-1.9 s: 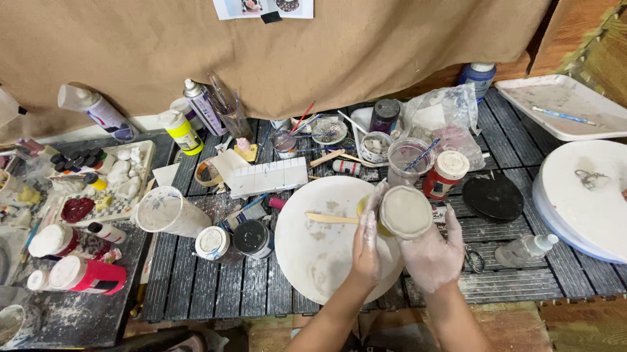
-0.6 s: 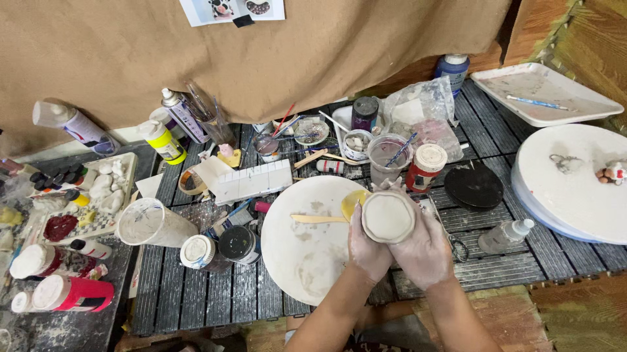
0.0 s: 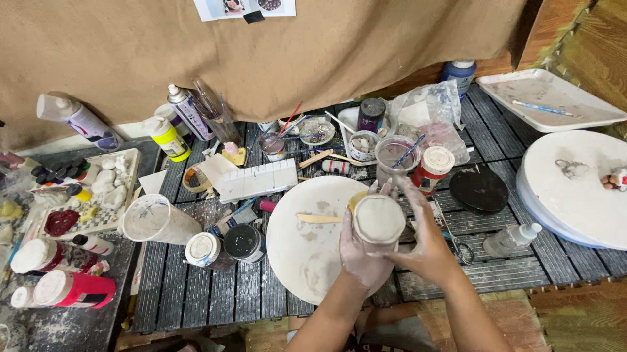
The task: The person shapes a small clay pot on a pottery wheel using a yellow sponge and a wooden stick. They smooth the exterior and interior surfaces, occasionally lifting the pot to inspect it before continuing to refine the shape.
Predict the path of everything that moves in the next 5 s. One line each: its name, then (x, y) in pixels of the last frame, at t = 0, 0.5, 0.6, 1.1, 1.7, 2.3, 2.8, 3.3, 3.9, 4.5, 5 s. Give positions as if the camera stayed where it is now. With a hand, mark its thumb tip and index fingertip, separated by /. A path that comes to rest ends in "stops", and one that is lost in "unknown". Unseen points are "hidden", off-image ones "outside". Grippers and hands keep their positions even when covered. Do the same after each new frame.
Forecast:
small gray clay pot: (378, 220) (400, 185) (407, 180) (501, 180) (443, 183) (363, 224) (330, 227) (292, 229) (309, 243) (312, 247) (310, 250)
left hand: (347, 207)/(376, 184) (360, 177)/(397, 160) (367, 170)/(404, 147) (447, 183)/(506, 130) (342, 189)/(355, 148) (317, 208)/(351, 181) (303, 214)/(327, 190) (259, 224)/(275, 194) (276, 237)/(284, 199) (267, 254)/(289, 238) (289, 289)/(273, 261)
right hand: (375, 253)/(407, 181) (386, 223)/(425, 150) (393, 215)/(438, 144) (486, 195)/(596, 125) (496, 221)/(412, 147) (372, 273)/(375, 169) (354, 270)/(337, 187) (380, 218)/(376, 197) (325, 275)/(304, 212) (328, 272)/(304, 224) (332, 270)/(321, 215)

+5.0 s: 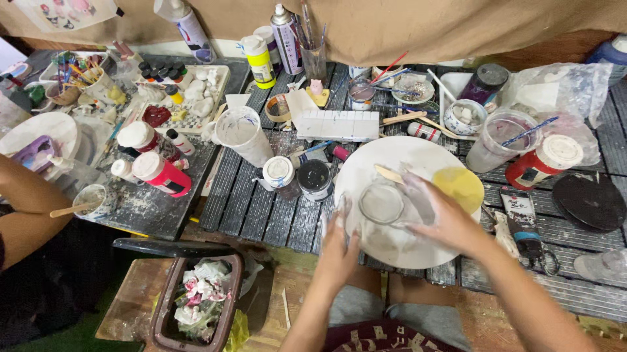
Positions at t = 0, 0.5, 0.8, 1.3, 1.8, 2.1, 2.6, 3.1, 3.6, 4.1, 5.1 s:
round yellow sponge: (459, 189) (459, 189) (460, 191) (465, 188) (444, 225) (422, 244) (404, 240) (388, 243) (571, 148) (531, 171) (466, 209)
left hand: (356, 232)/(345, 201) (375, 241)/(366, 221) (370, 237)/(352, 195) (380, 241)/(378, 196) (379, 244)/(388, 222) (376, 245)/(386, 222) (369, 251)/(386, 219) (371, 255)/(387, 221) (371, 253)/(385, 219) (373, 251)/(384, 220) (380, 254)/(387, 216)
right hand: (403, 229)/(407, 172) (389, 240)/(415, 188) (439, 214)/(469, 175) (456, 199)/(469, 174) (445, 237)/(444, 217) (431, 257)/(424, 244) (412, 260)/(409, 247) (402, 259)/(395, 245) (560, 159)/(574, 149) (507, 139)/(505, 130) (474, 227)/(466, 213)

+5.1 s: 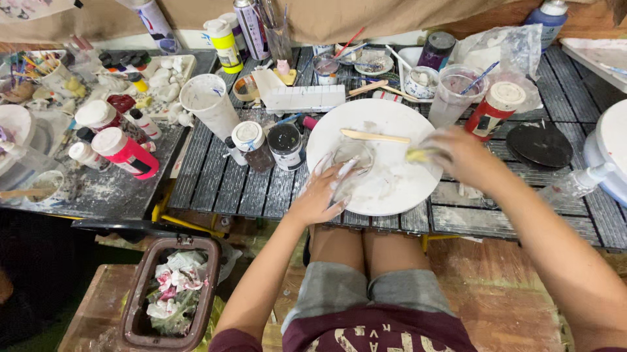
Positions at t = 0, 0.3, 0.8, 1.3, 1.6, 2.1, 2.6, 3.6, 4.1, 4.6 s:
round yellow sponge: (423, 154) (433, 155) (387, 189) (366, 191) (372, 189) (370, 188) (359, 192) (375, 189) (397, 175) (399, 183)
left hand: (348, 201)/(351, 162) (348, 200)/(350, 160) (335, 193)/(336, 151) (327, 185)/(317, 146) (322, 178)/(311, 143) (326, 173)/(309, 142) (321, 169)/(310, 144) (323, 180)/(309, 155) (323, 168)/(310, 143) (327, 187)/(307, 161)
right hand: (431, 166)/(422, 155) (432, 168)/(423, 154) (399, 200)/(390, 185) (373, 202)/(367, 187) (377, 199)/(368, 185) (383, 200)/(372, 191) (373, 201)/(356, 188) (387, 200)/(376, 193) (394, 170)/(396, 157) (400, 178)/(402, 173)

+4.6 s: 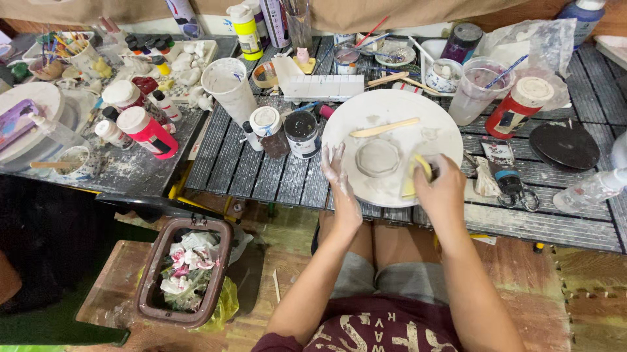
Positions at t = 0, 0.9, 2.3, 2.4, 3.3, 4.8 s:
small gray clay pot: (377, 157) (377, 157) (373, 154) (371, 152) (368, 152) (365, 149)
round yellow sponge: (415, 174) (424, 193) (403, 166) (400, 169) (373, 177) (418, 171)
left hand: (342, 172)/(324, 146) (344, 162)/(333, 139) (359, 190)/(363, 144) (358, 188)/(361, 142) (353, 184)/(352, 141) (343, 162)/(341, 130)
right hand: (416, 169)/(419, 164) (428, 186)/(430, 170) (406, 177)/(404, 164) (405, 184)/(402, 171) (385, 191)/(381, 177) (424, 162)/(426, 152)

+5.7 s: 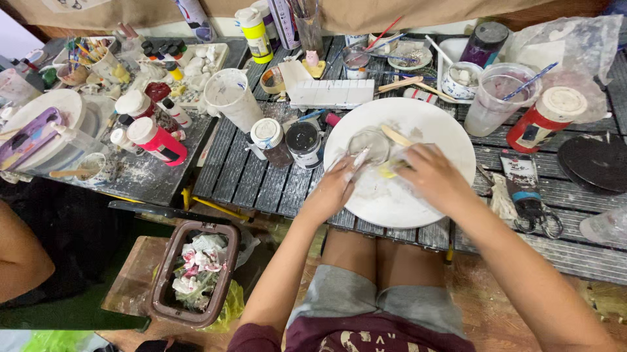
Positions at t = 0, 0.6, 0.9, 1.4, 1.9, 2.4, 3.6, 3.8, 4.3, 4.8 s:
small gray clay pot: (369, 147) (370, 143) (372, 141) (376, 129) (384, 121) (384, 118) (384, 117) (383, 115) (372, 128) (372, 128)
round yellow sponge: (391, 169) (389, 167) (395, 163) (418, 149) (382, 157) (385, 155) (420, 151) (413, 134) stops
flat wooden modeling stick: (401, 139) (401, 139) (401, 139) (410, 132) (455, 147) (481, 155) stops
left hand: (351, 183)/(363, 151) (348, 177)/(359, 145) (347, 176)/(357, 144) (352, 163)/(356, 135) (353, 157)/(360, 127) (350, 158)/(359, 123) (346, 153)/(348, 121) (346, 152)/(345, 121) (352, 157)/(338, 118) (354, 160)/(338, 122)
right hand: (407, 178)/(395, 168) (407, 178)/(399, 167) (405, 172)/(403, 164) (417, 154)/(417, 138) (390, 163)/(377, 154) (407, 164)/(393, 154) (425, 142)/(425, 136) (416, 125)/(416, 117) stops

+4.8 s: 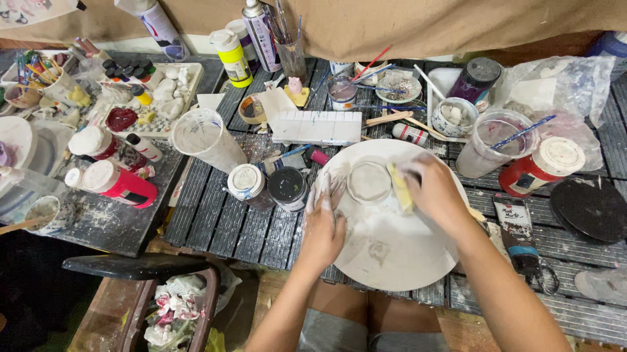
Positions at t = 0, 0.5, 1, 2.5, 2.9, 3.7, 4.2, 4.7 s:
small gray clay pot: (368, 182) (368, 182) (368, 182) (357, 216) (363, 226) (371, 285) (370, 339) (370, 339)
round yellow sponge: (401, 186) (420, 209) (376, 249) (378, 251) (419, 258) (418, 271) (411, 280) (410, 285)
flat wooden modeling stick: (475, 213) (430, 173) (394, 157) (385, 154) (358, 161) (344, 180) (340, 181) (330, 206)
left hand: (342, 217)/(324, 176) (326, 234)/(302, 194) (326, 247)/(315, 218) (350, 257)/(345, 221) (338, 255)/(323, 225) (369, 290)/(341, 252) (356, 282)/(335, 256) (370, 288)/(354, 263)
right hand: (406, 177)/(401, 168) (420, 218)/(428, 196) (381, 268)/(373, 251) (388, 268)/(387, 258) (425, 276)/(416, 258) (418, 284)/(413, 269) (415, 295)/(413, 280) (415, 299)/(410, 286)

